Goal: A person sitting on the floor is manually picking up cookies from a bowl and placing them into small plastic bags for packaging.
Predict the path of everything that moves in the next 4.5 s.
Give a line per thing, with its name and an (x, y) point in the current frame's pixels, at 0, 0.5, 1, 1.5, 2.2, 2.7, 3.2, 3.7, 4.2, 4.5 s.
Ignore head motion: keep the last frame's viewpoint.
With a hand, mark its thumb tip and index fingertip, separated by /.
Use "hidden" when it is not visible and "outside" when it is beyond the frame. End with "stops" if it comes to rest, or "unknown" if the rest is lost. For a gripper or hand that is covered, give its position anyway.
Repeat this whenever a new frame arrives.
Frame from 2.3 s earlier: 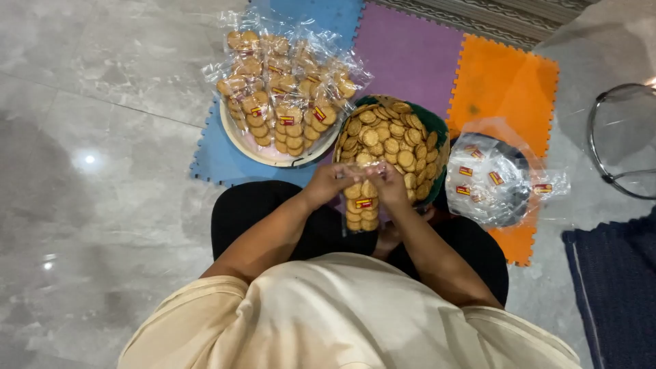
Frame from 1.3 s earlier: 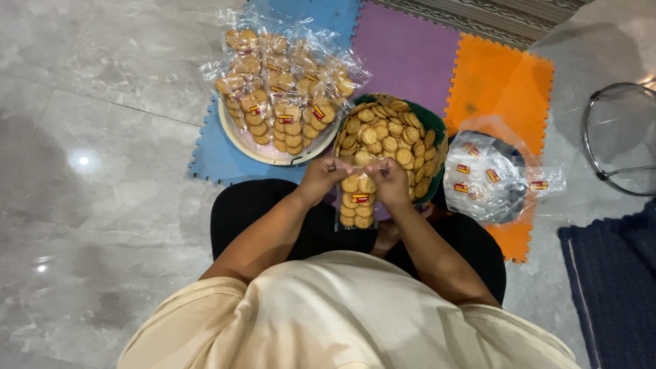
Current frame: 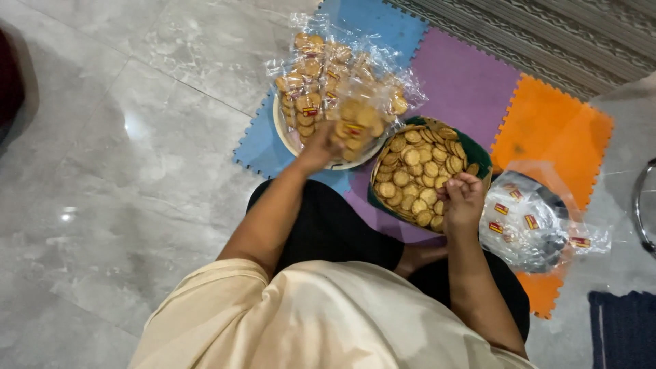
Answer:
clear bag full of cookies: (356, 121) (307, 104) (321, 116) (326, 107) (334, 110) stops
clear plastic bag with red label: hidden hidden hidden (531, 211) (532, 197) (408, 196) (378, 188) (384, 196) (386, 207) (384, 207)
left hand: (350, 150)/(342, 127) (303, 134)/(290, 103) (308, 158)/(307, 147) (318, 153)/(325, 133) (378, 144)/(381, 136) (390, 171)/(410, 192) (369, 157)/(402, 169) (379, 164)/(404, 175) (397, 176)/(414, 195) (393, 185)/(413, 194)
right hand: (451, 178)/(463, 175) (417, 210)/(419, 206) (485, 207)/(501, 200) (488, 215)/(526, 204) (536, 204)/(556, 196) (414, 202)/(410, 201) (377, 213)/(377, 190) (383, 208)/(386, 194) (402, 196)/(416, 178) (408, 195)/(419, 184)

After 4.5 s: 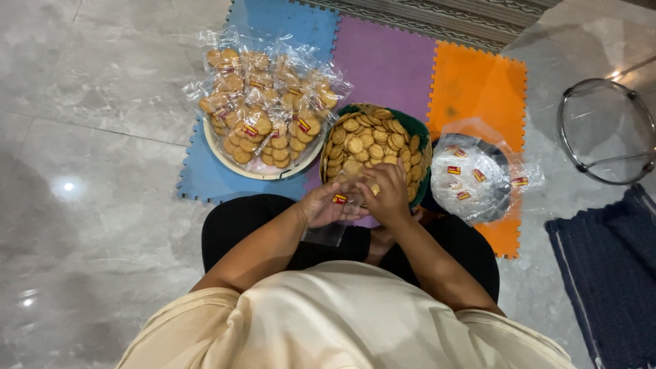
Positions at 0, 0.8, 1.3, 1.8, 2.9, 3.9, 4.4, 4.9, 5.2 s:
clear plastic bag with red label: (336, 202) (351, 224) (360, 218) (354, 195) (343, 183) (348, 192) (349, 194) (357, 178) (353, 164)
round golden cookie: hidden hidden hidden hidden hidden (375, 159) (371, 168) (352, 179) (346, 182)
left hand: (337, 179)/(360, 183) (355, 219)/(366, 197) (347, 231)/(367, 201) (347, 178)/(354, 177) (330, 154)/(344, 165) (336, 163)/(354, 177) (338, 167)/(355, 179) (347, 198)/(352, 180) (344, 191)/(347, 173)
right hand: (356, 184)/(363, 171) (372, 222)/(376, 216) (388, 206)/(392, 208) (369, 175)/(366, 176) (378, 156)/(379, 149) (380, 163)/(380, 148) (375, 167)/(375, 159) (384, 156)/(385, 153) (394, 161)/(392, 161)

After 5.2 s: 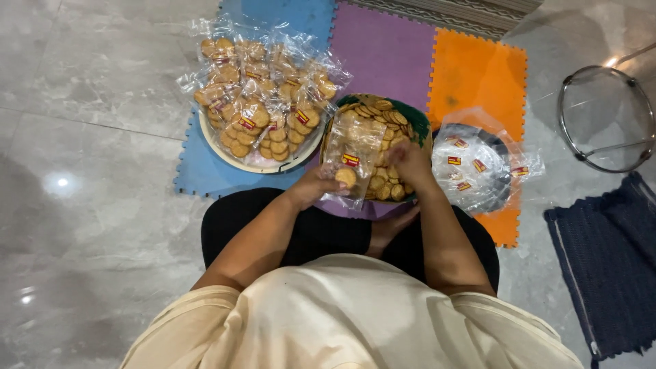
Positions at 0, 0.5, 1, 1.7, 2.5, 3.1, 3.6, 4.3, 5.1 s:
clear plastic bag with red label: (353, 160) (353, 160) (358, 168) (362, 175) (362, 156) (361, 161) (358, 164) (357, 162) (348, 165)
round golden cookie: (345, 178) (344, 177) (344, 181) (346, 185) (339, 159) (335, 156) (334, 154) (332, 156) (325, 155)
round golden cookie: hidden hidden (407, 126) (391, 143) (368, 156) (353, 165) (342, 169) (340, 170) (331, 174)
left hand: (343, 187)/(346, 169) (343, 189)/(344, 167) (343, 192)/(346, 169) (341, 196)/(347, 176) (333, 170)/(329, 149) (336, 171)/(332, 159) (336, 164)/(333, 153) (334, 165)/(330, 159) (331, 165)/(328, 158)
right hand: (395, 156)/(392, 156) (379, 182)/(378, 180) (409, 135)/(413, 130) (396, 142)/(398, 132) (383, 152)/(383, 140) (368, 173)/(369, 159) (374, 180)/(363, 166) (361, 175)/(360, 163) (342, 185)/(346, 168)

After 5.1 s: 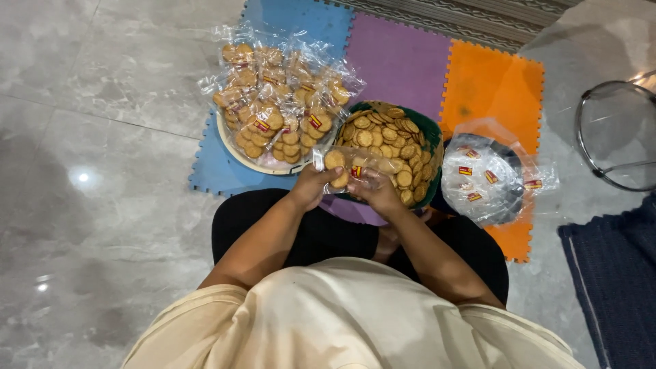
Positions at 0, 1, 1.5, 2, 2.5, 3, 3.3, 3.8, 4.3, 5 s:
clear plastic bag with red label: (357, 170) (359, 158) (360, 158) (359, 158) (357, 161) (354, 166) (362, 179) (353, 185) (355, 184) (366, 171)
left hand: (340, 170)/(337, 163) (338, 169)/(335, 154) (339, 166)/(335, 154) (338, 168)/(335, 156) (339, 172)/(334, 159) (338, 176)/(333, 162) (347, 185)/(342, 167) (343, 180)/(338, 171) (345, 180)/(341, 170) (342, 175)/(341, 172)

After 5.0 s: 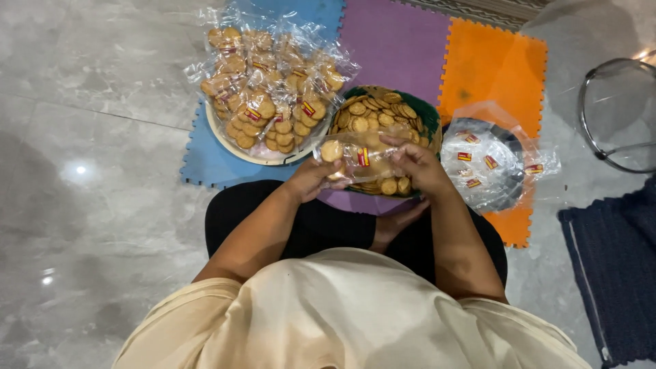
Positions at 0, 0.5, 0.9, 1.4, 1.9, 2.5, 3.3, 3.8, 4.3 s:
clear plastic bag with red label: (363, 157) (355, 144) (355, 144) (357, 151) (361, 157) (361, 164) (357, 161) (353, 150) (354, 152)
round golden cookie: (331, 151) (321, 144) (320, 145) (323, 147) (327, 151) (329, 153) (325, 151) (318, 146) (319, 146)
round golden cookie: (335, 171) (327, 163) (326, 163) (328, 167) (332, 170) (329, 173) (324, 171) (320, 165) (322, 166)
round golden cookie: hidden hidden hidden (398, 141) (376, 157) (348, 169) (342, 167) (336, 158) (337, 160)
left hand: (339, 162)/(338, 158) (330, 153)/(330, 150) (329, 153)/(329, 150) (333, 157)/(333, 151) (341, 162)/(342, 155) (338, 165)/(337, 156) (339, 163)/(336, 151) (331, 154)/(331, 143) (333, 157)/(332, 145)
right hand: (393, 153)/(396, 161) (370, 169)/(374, 172) (386, 161)/(395, 147) (405, 140)/(414, 136) (382, 158)/(386, 142) (377, 178)/(370, 162) (379, 174)/(372, 159) (401, 170)/(405, 156) (416, 138)/(424, 133)

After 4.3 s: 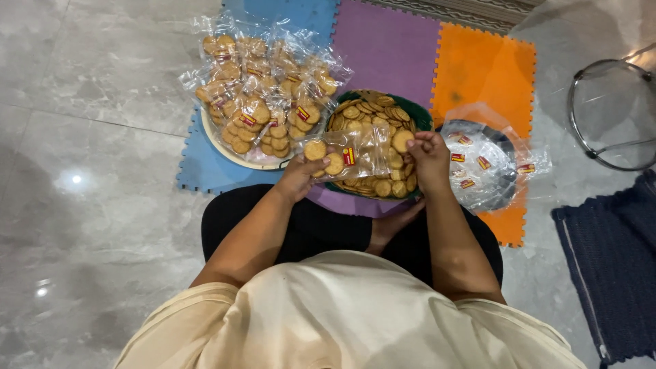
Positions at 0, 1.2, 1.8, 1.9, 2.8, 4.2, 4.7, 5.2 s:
clear plastic bag with red label: (350, 155) (352, 160) (354, 164) (355, 164) (354, 164) (352, 191) stops
round golden cookie: (315, 150) (318, 153) (322, 155) (323, 156) (325, 161) hidden hidden hidden
round golden cookie: (403, 141) (358, 160) (351, 167) (352, 165) (346, 161) hidden hidden hidden
left hand: (329, 160)/(328, 148) (332, 163)/(329, 151) (335, 168)/(331, 154) (338, 168)/(335, 154) (341, 172)/(336, 159) (349, 200)/(349, 188) (349, 205)/(353, 180) (346, 204)/(348, 188)
right hand: (411, 139)/(419, 135) (366, 173)/(369, 161) (359, 180)/(363, 169) (361, 172)/(365, 162) (351, 175)/(360, 157) (363, 188)/(358, 178) (358, 181)/(356, 174) (366, 189)/(357, 182)

